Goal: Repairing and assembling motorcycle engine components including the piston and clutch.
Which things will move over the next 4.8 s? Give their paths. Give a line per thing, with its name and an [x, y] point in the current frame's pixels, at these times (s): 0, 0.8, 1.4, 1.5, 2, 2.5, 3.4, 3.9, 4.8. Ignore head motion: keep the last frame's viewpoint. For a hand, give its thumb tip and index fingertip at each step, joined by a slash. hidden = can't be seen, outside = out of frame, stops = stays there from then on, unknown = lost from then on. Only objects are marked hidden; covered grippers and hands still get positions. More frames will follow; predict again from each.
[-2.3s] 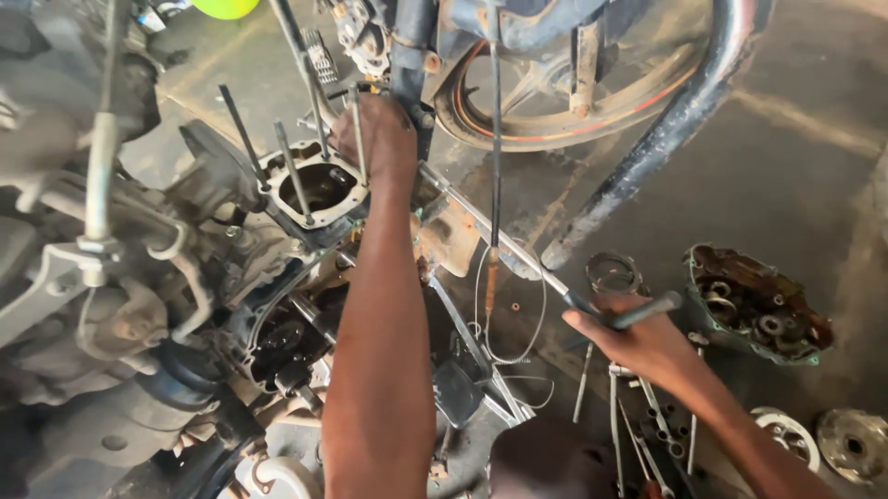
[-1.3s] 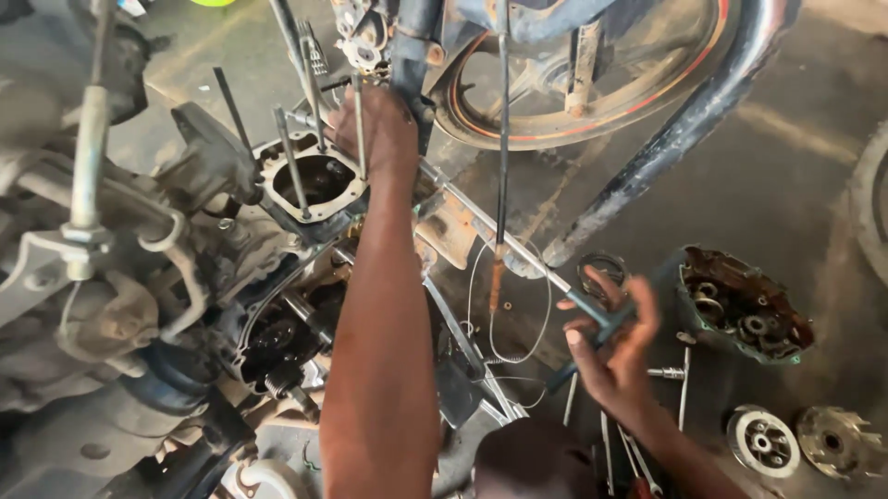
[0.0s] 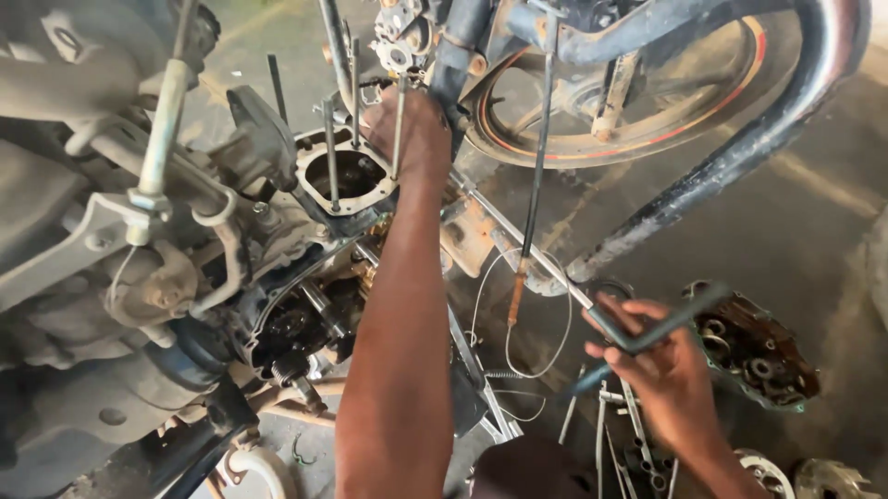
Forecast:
right hand: [627, 342]/[613, 320] [638, 344]/[621, 318] [620, 354]/[619, 334] [634, 356]/[611, 338] [629, 343]/[617, 319] [630, 353]/[626, 346] [635, 360]/[629, 346] [626, 352]/[613, 310] [620, 354]/[613, 333]

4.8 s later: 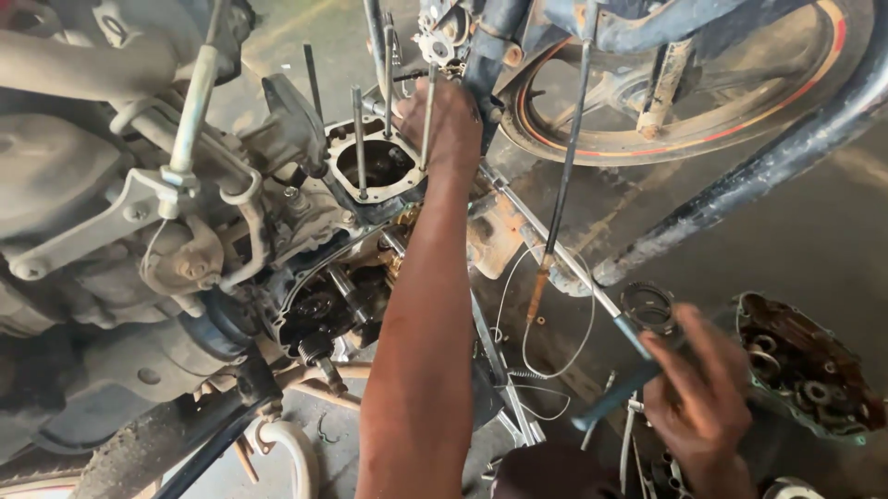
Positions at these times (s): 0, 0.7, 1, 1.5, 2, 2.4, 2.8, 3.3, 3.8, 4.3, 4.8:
long T-handle socket wrench with teal grip: [576, 266] [577, 278] [561, 292] [587, 238] [588, 231] [578, 227] [592, 221] [626, 221] [632, 213] [621, 216] [618, 216]
left hand: [454, 105]/[443, 97] [461, 110]/[452, 103] [452, 100]/[443, 98] [452, 102]/[442, 101] [454, 101]/[444, 108] [448, 99]/[442, 106] [446, 95]/[437, 103] [427, 59]/[418, 75] [415, 75]/[410, 90] [383, 95]/[381, 97] [429, 57]/[417, 58]
right hand: [639, 363]/[632, 340] [643, 381]/[647, 334] [619, 385]/[611, 361] [654, 335]/[662, 319] [659, 327]/[666, 320] [652, 323]/[659, 304] [668, 317]/[653, 282] [703, 306]/[687, 278] [702, 304]/[688, 280] [694, 310]/[679, 290] [697, 314]/[679, 301]

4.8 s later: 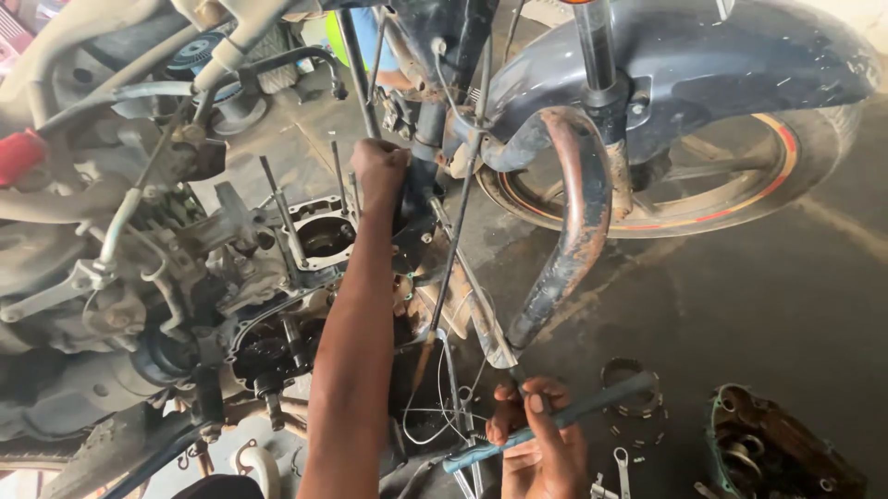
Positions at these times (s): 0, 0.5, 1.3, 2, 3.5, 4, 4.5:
long T-handle socket wrench with teal grip: [484, 305] [483, 306] [481, 302] [471, 305] [451, 290] [470, 302] [476, 302]
left hand: [398, 148]/[390, 148] [407, 149]/[398, 161] [395, 136]/[399, 143] [380, 142]/[395, 153] [474, 450]/[472, 390] [486, 422]/[498, 399] [499, 416]/[502, 404]
right hand: [536, 401]/[528, 387] [538, 405]/[528, 387] [542, 391]/[527, 363] [525, 364]/[514, 347] [612, 325]/[572, 337] [630, 335]/[599, 364] [611, 337]/[602, 376]

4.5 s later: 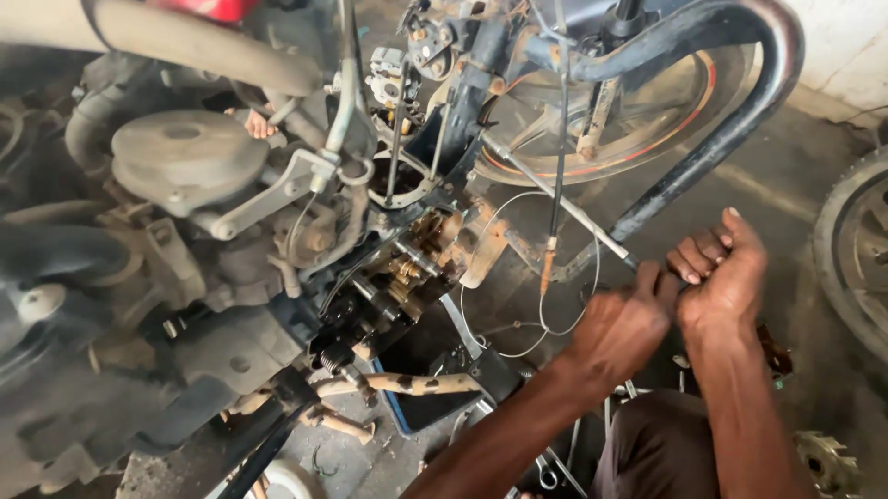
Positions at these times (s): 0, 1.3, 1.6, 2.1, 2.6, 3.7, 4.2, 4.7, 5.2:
long T-handle socket wrench with teal grip: [583, 219] [565, 209] [562, 198] [567, 211] [577, 200] [586, 244] [586, 218] [572, 207] [577, 216]
left hand: [647, 305]/[654, 290] [627, 288]/[633, 272] [628, 287]/[637, 270] [639, 325]/[610, 322] [627, 317]/[620, 310] [655, 322]/[649, 307] [649, 284]/[664, 263] [618, 256]/[650, 279] [629, 264]/[651, 288]
right hand: [732, 209]/[730, 242] [710, 204]/[721, 241] [711, 203]/[721, 237] [721, 195]/[708, 213] [716, 197]/[726, 224] [731, 238]/[727, 270] [749, 218]/[734, 282] [741, 218]/[717, 282] [760, 217]/[732, 278]

